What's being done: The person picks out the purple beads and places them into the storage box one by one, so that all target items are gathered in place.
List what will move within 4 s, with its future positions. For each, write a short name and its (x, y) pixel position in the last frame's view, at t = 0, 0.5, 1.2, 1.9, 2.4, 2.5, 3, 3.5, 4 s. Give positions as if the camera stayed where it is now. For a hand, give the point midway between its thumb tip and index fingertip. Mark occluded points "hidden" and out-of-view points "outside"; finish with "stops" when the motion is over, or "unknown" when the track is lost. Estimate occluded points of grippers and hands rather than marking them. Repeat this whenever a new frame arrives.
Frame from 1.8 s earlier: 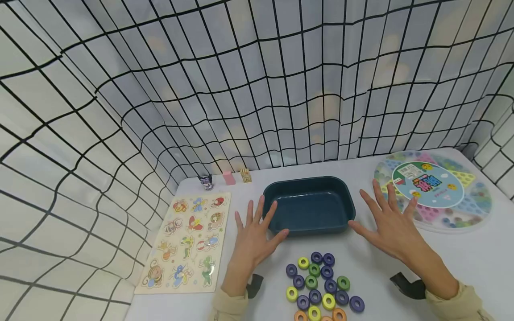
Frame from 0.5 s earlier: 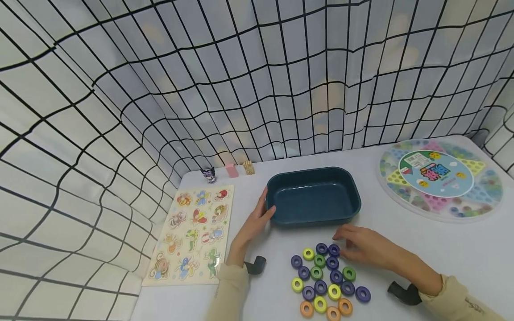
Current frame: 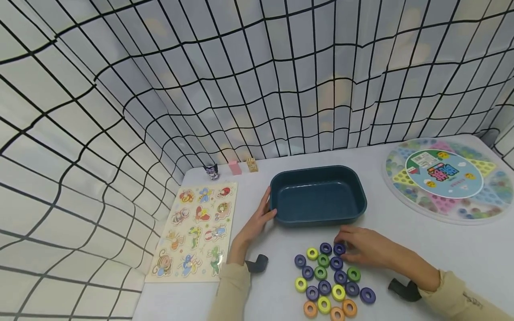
purple ring bead: (340, 249) (349, 217) (306, 180) (284, 184) (285, 187) (285, 188) stops
right hand: (327, 250) (336, 221) (293, 185) (274, 190) (274, 194) (274, 194) (281, 191) (305, 241) (313, 251)

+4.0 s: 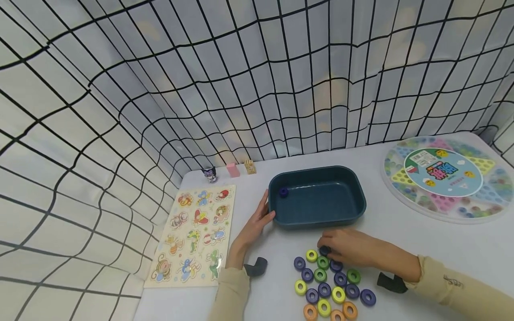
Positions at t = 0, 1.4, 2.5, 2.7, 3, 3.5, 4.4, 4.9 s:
purple ring bead: (324, 251) (343, 207) (298, 187) stops
right hand: (313, 253) (328, 209) (289, 192) (287, 192) (286, 190) (288, 187) (290, 260) (286, 263)

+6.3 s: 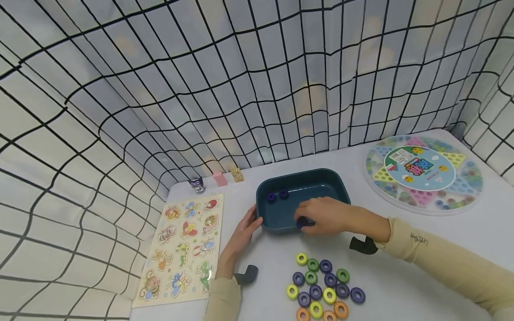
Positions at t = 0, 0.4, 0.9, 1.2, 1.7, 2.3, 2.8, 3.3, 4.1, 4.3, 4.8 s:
purple ring bead: (303, 222) (306, 195) (295, 189) (292, 191) (293, 192) stops
right hand: (289, 226) (292, 200) (285, 194) (282, 195) (283, 194) (282, 195) (276, 215) (276, 255) (288, 282) stops

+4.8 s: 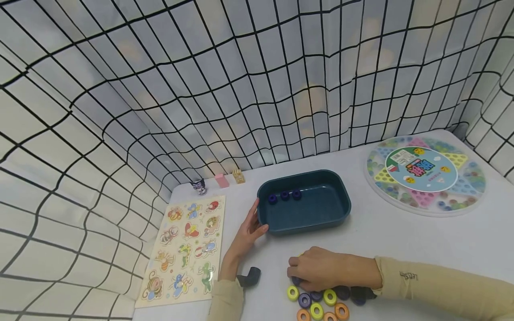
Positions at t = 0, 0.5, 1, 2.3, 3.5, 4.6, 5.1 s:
purple ring bead: (296, 280) (297, 250) (306, 207) (306, 188) hidden (307, 192) (307, 192)
purple ring bead: (326, 268) (326, 268) (326, 268) (326, 268) (326, 268) (328, 262) (325, 246)
right hand: (286, 281) (285, 252) (293, 210) (296, 192) (294, 203) (314, 267) (311, 250)

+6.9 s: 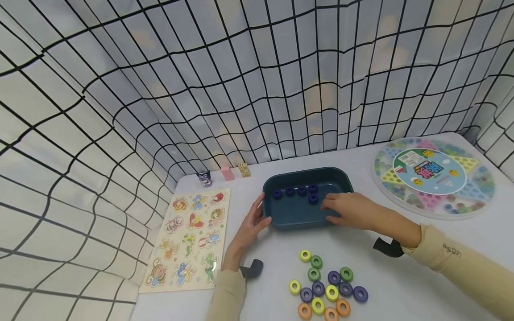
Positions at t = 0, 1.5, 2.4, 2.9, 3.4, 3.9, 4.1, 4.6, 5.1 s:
purple ring bead: (334, 278) (329, 262) (290, 210) (281, 198) (283, 211) stops
right hand: (314, 216) (318, 265) (278, 213) (270, 200) (278, 202) (288, 224) (291, 230) (293, 262) (294, 295)

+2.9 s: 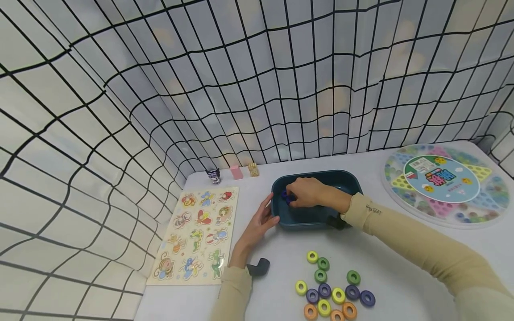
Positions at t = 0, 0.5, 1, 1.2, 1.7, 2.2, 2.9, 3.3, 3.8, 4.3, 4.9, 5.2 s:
purple ring bead: (290, 199) (292, 212) stops
purple ring bead: (312, 296) (312, 296) (312, 296) (312, 296) (312, 296) (312, 296) (310, 287) (312, 278) (320, 237) (336, 196) (341, 181) (339, 181)
right hand: (279, 200) (288, 202) (297, 225) (300, 230) (301, 262) (301, 295) (300, 288) (303, 280) (308, 239) (324, 199) (327, 184) (327, 184)

